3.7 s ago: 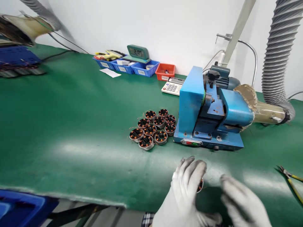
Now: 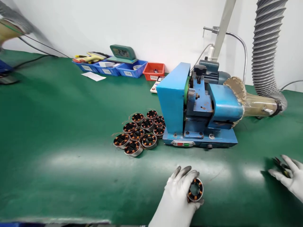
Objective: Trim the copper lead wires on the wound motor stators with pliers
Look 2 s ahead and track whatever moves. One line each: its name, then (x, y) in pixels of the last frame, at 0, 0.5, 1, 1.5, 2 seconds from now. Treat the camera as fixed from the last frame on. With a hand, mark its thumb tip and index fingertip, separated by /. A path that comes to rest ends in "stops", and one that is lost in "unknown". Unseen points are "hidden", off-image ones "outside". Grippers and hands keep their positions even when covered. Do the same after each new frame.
yellow-handled cutting pliers: hidden (283, 187) (238, 208) (267, 197) (271, 173)
copper-wound motor stator: (195, 190) (216, 188) (216, 190) (218, 187) (212, 193)
left hand: (193, 203)/(197, 177) (216, 189)/(220, 192) (216, 190)/(221, 193) (219, 187)/(221, 181) (220, 210)/(211, 171)

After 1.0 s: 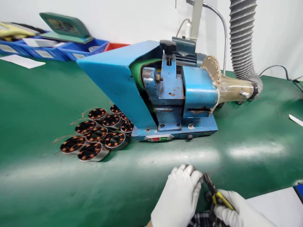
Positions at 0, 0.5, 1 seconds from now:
yellow-handled cutting pliers: (217, 194) (243, 178) (248, 155)
left hand: (196, 182)/(201, 184) (199, 178)/(201, 172) (201, 200)/(191, 163)
right hand: (214, 207)/(210, 195) (237, 177)/(233, 174) (241, 157)/(247, 146)

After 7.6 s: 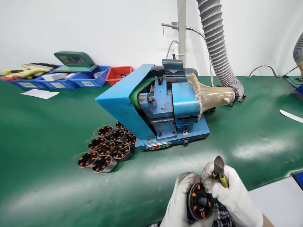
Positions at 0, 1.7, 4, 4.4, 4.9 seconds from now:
yellow-handled cutting pliers: (221, 175) (238, 156) hidden (247, 151) (247, 151)
copper-wound motor stator: (200, 201) (191, 207) hidden hidden hidden
copper-wound motor stator: (122, 152) (122, 152) (139, 172) (165, 178) (171, 183)
left hand: (209, 212)/(200, 181) (191, 199)/(192, 185) (133, 176)/(142, 161) (174, 182)/(155, 161) (181, 192)/(170, 161)
right hand: (200, 188)/(207, 188) (236, 159)/(232, 158) unknown

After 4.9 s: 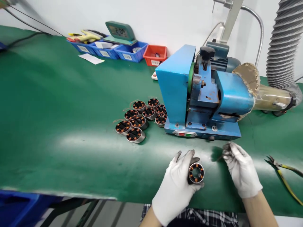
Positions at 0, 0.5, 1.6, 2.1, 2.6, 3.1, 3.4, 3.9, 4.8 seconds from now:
copper-wound motor stator: (196, 173) (196, 173) (204, 173) (197, 173) (201, 182) (212, 195) (205, 182) (203, 179) (204, 175)
left hand: (199, 184)/(196, 151) (201, 183)/(199, 160) (206, 175)/(208, 176) (203, 187)/(202, 159) (207, 197)/(212, 197) (206, 196)/(216, 176) (206, 201)/(218, 196) (197, 180)/(215, 176) (212, 179)/(214, 166)
right hand: (226, 150)/(221, 149) (209, 167)/(206, 169) (229, 158)/(227, 161) (212, 174)/(203, 171) (220, 185)/(218, 193) (224, 185)/(220, 195) (226, 189)/(218, 191) (213, 171)/(211, 181) (281, 171)/(286, 166)

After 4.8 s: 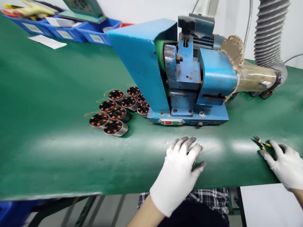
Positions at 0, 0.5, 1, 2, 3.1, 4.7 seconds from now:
yellow-handled cutting pliers: (265, 146) (237, 181) (225, 175) (287, 109) (266, 142) (266, 142)
copper-wound motor stator: (192, 161) (206, 166) (206, 168) (211, 164) (205, 184) (215, 181)
left hand: (200, 163)/(201, 151) (208, 165)/(210, 166) (206, 167)/(209, 169) (196, 171)/(192, 145) (215, 206)/(209, 167) (214, 184)/(218, 162)
right hand: (264, 150)/(269, 145) (234, 186)/(231, 187) (220, 181)/(225, 188) (279, 107)/(278, 105) (258, 159)/(247, 167) (246, 140)/(246, 129)

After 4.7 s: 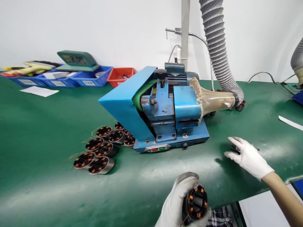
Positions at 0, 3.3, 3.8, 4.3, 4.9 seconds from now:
yellow-handled cutting pliers: (240, 150) (215, 186) (215, 191) (231, 165) (237, 156)
copper-wound motor stator: (196, 202) (184, 216) (184, 217) (185, 218) (196, 188)
left hand: (198, 207)/(196, 182) (190, 215)/(188, 196) unknown
right hand: (227, 153)/(228, 142) (207, 188)/(193, 173) (206, 197)/(197, 190) (223, 165)/(220, 166) (195, 200)/(200, 175)

